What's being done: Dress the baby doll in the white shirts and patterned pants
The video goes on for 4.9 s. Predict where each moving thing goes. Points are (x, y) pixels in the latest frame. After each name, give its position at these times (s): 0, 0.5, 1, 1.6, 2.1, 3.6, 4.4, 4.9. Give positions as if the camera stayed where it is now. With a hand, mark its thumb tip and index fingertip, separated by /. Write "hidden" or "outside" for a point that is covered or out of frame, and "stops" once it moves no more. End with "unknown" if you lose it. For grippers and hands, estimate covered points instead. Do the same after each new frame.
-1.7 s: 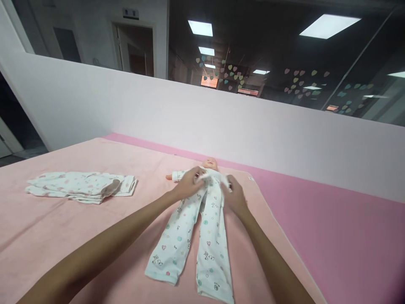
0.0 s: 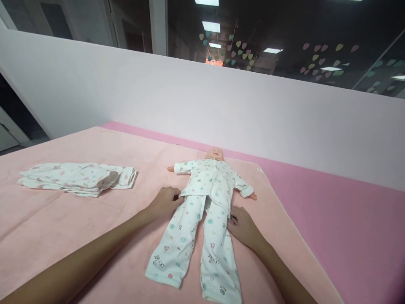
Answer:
left hand: (183, 196)/(177, 204) (192, 224)/(180, 225) (176, 239)/(178, 227) (146, 279)/(141, 275) (204, 200)/(206, 189) (215, 178)/(212, 181) (218, 180)/(214, 183) (220, 177)/(214, 180)
right hand: (227, 216)/(238, 220) (216, 240)/(224, 247) (223, 246)/(215, 234) (244, 283)/(248, 296) (208, 200)/(217, 194) (219, 180)/(218, 180) (216, 182)/(219, 181) (219, 180)/(219, 183)

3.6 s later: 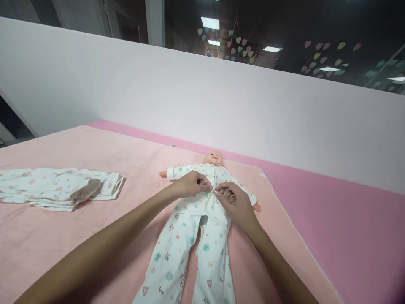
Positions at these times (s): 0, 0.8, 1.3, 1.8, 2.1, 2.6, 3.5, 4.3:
left hand: (213, 188)/(210, 191) (217, 191)/(212, 193) (219, 188)/(212, 191) (213, 186)/(207, 190) (213, 188)/(210, 184) (213, 180)/(209, 177) (216, 178)/(207, 179) (217, 174)/(204, 176)
right hand: (218, 191)/(217, 190) (215, 192)/(218, 192) (218, 190)/(218, 194) (217, 189)/(219, 194) (217, 188)/(219, 193) (221, 183)/(221, 185) (218, 178)/(222, 180) (219, 176)/(218, 175)

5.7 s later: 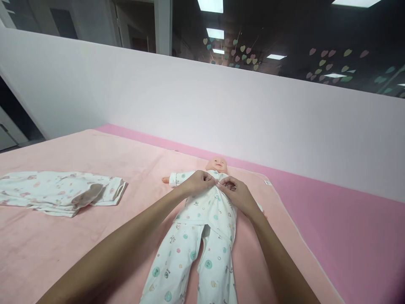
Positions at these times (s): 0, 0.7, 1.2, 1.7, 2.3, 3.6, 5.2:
left hand: (218, 181)/(203, 181) (214, 172)/(216, 168) (216, 170)/(219, 171) (220, 173)/(219, 173) (220, 170)/(220, 166) (170, 177)/(176, 175) (169, 183)/(171, 180)
right hand: (219, 184)/(221, 186) (226, 175)/(226, 169) (220, 170)/(221, 171) (219, 173)/(222, 173) (222, 172)/(221, 171) (264, 208)/(256, 203) unknown

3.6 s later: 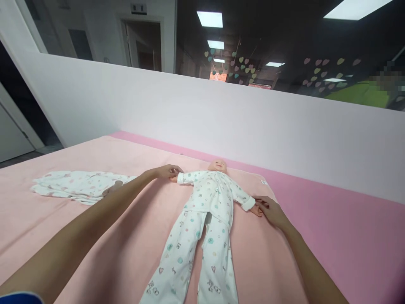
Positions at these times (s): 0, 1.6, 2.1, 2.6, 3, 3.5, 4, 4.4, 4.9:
patterned baby pants: (199, 252) (199, 252) (199, 252) (199, 252) (199, 252) (198, 247) (199, 245) (200, 238) (198, 249)
left hand: (177, 176)/(182, 175) (177, 181)/(178, 179) (180, 183)/(179, 171) (181, 183)/(176, 169) (176, 213)/(180, 203) (163, 271)/(165, 245) outside/(144, 287) outside outside

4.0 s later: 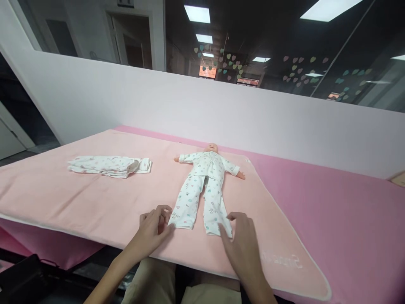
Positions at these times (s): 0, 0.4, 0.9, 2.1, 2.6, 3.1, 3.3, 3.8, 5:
white baby shirt: (209, 165) (209, 165) (209, 165) (209, 166) (208, 167) (208, 169) (209, 170) (209, 170) (209, 174)
left hand: (172, 223)/(172, 212) (168, 225)/(170, 221) (168, 213)/(169, 215) (211, 159)/(209, 161) (212, 158)/(210, 160) (211, 154)/(205, 156) (212, 154)/(205, 156) (212, 152)/(205, 156) (211, 150)/(209, 152)
right hand: (222, 225)/(225, 221) (193, 227)/(191, 226) (212, 218)/(210, 214) (213, 160)/(214, 164) (215, 157)/(216, 158) (212, 155)/(213, 158) (212, 155)/(213, 158) (213, 155)/(213, 158) (213, 151)/(214, 154)

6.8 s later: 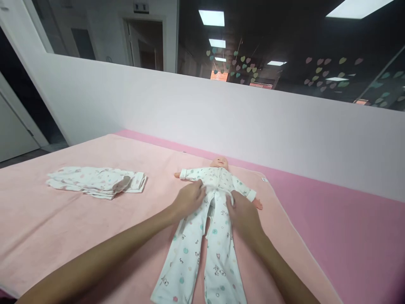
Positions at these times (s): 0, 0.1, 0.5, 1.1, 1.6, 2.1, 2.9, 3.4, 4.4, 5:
patterned baby pants: (204, 241) (204, 241) (204, 241) (203, 248) (203, 254) (201, 259) (198, 291) outside hidden hidden
white baby shirt: (216, 182) (218, 184) (219, 187) (212, 190) stops
left hand: (201, 188)/(200, 191) (183, 178)/(183, 184) (188, 183)/(186, 179) (209, 215)/(203, 200) (203, 235)/(196, 215) (192, 265)/(189, 227) outside/(171, 295) unknown
right hand: (231, 197)/(235, 205) (250, 200)/(257, 211) (251, 207)/(253, 203) (224, 215)/(231, 213) (218, 240)/(228, 223) (213, 267)/(225, 231) outside unknown

